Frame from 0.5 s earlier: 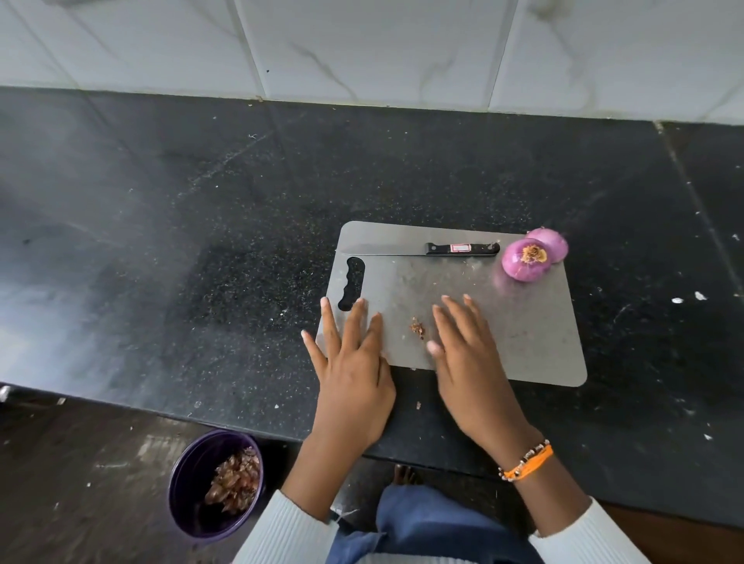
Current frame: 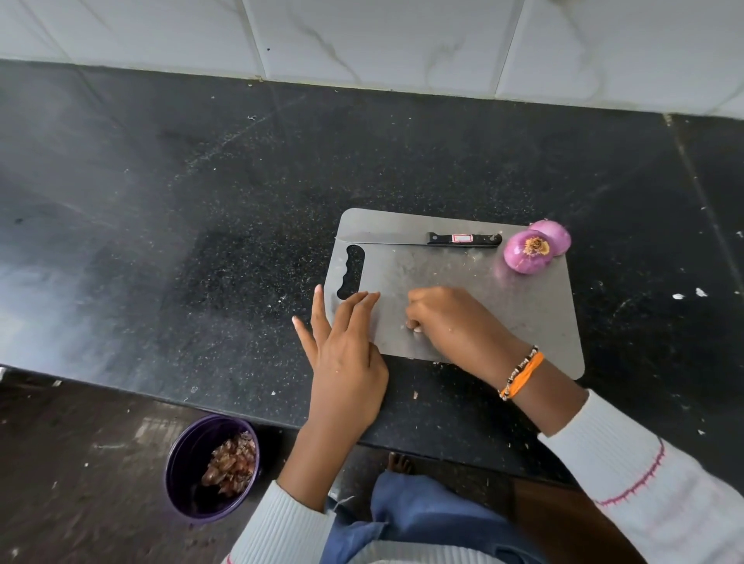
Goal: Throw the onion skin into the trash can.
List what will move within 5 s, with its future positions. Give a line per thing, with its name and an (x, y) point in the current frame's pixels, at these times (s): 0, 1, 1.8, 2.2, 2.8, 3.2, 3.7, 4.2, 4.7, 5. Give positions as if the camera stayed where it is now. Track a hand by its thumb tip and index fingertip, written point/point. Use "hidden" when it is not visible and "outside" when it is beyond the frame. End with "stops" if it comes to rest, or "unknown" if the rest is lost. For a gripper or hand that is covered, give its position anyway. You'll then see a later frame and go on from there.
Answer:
onion skin scraps: (414, 328) (228, 405) (208, 464) hidden hidden hidden hidden hidden hidden hidden
peeled red onion: (528, 252) (528, 252) (528, 252) (528, 252) (528, 252) (528, 252) (528, 252) (533, 255) (477, 258) (435, 280)
peeled red onion: (553, 236) (553, 236) (553, 236) (553, 236) (553, 236) (553, 236) (553, 236) (546, 236) (528, 264) (480, 284)
left hand: (355, 354)/(373, 289) (207, 438)/(222, 390) (157, 527)/(168, 510) (158, 517)/(166, 505) (96, 487)/(101, 472) (236, 387)/(254, 379) (455, 304)/(470, 290) (529, 281)/(527, 232) (476, 281)/(475, 233) (432, 302)/(429, 252)
right hand: (424, 323)/(421, 330) (240, 407)/(229, 400) (214, 466)/(210, 467) (213, 455)/(208, 456) (135, 457)/(107, 463) (301, 369)/(274, 370) (526, 277)/(510, 266) (552, 259)/(545, 220) (525, 289)/(527, 242) (486, 309)/(470, 266)

